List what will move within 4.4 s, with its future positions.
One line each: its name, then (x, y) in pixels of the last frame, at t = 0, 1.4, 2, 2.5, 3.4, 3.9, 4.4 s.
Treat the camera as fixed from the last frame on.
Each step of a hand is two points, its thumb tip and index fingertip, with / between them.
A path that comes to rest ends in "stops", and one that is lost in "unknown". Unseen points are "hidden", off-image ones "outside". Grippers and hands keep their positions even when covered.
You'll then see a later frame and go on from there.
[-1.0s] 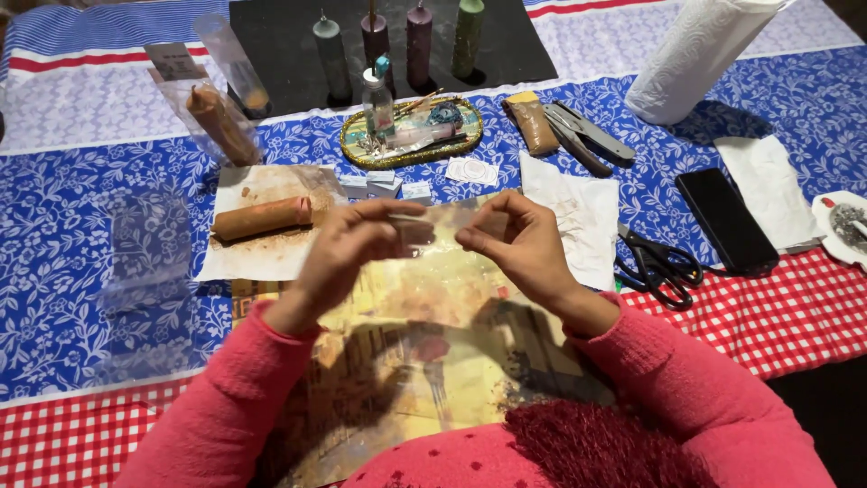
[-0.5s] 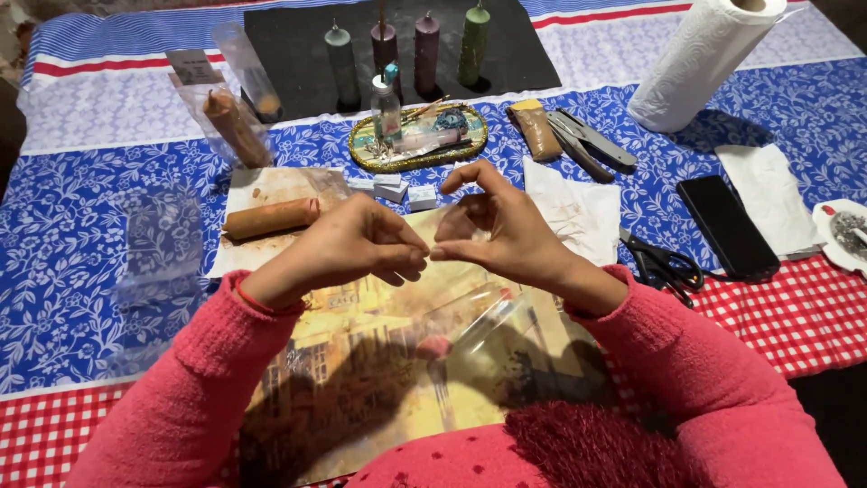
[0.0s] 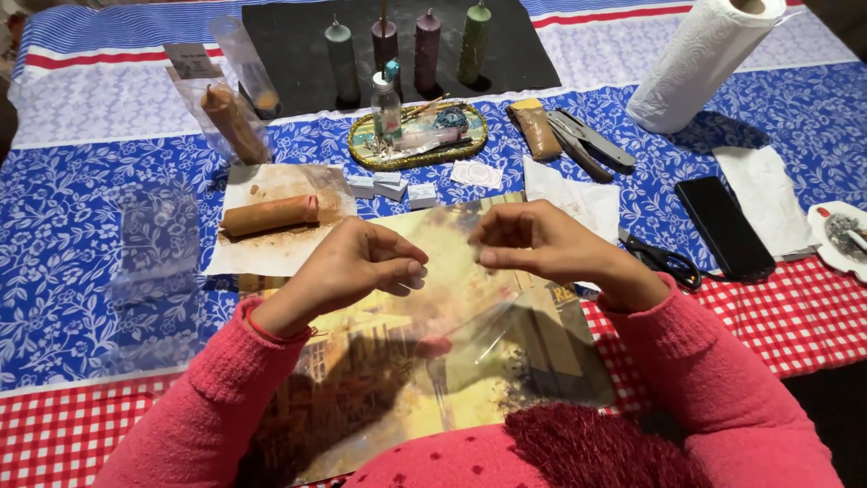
clear plastic bag: (466, 301) (463, 294) (461, 277) (451, 257) stops
black-handled scissors: (656, 259) (656, 259) hidden hidden (658, 258) (700, 327) (498, 348)
left hand: (417, 265)/(425, 262) (421, 294)/(442, 278) (393, 272)/(419, 257) (394, 257)/(414, 241) (389, 256)/(410, 238) (394, 254)/(412, 234) (397, 252)/(416, 229)
right hand: (479, 262)/(472, 251) (449, 241)/(443, 240) (521, 265)/(516, 252) (618, 230)/(634, 225) (685, 289)/(698, 274) (727, 364)/(728, 342) (506, 362)/(509, 397)

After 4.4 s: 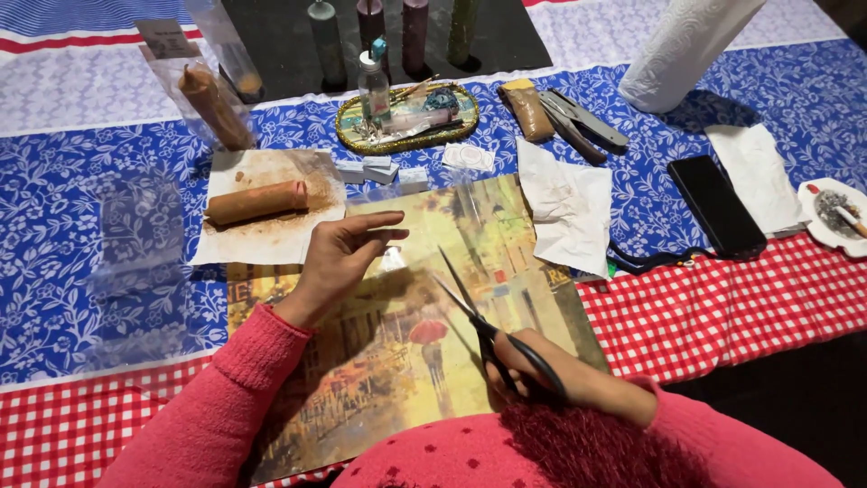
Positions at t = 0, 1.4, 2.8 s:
black-handled scissors: (489, 335) (464, 306) (467, 305)
right hand: (498, 348)/(501, 383) (464, 310)/(466, 353) (460, 324)/(468, 352)

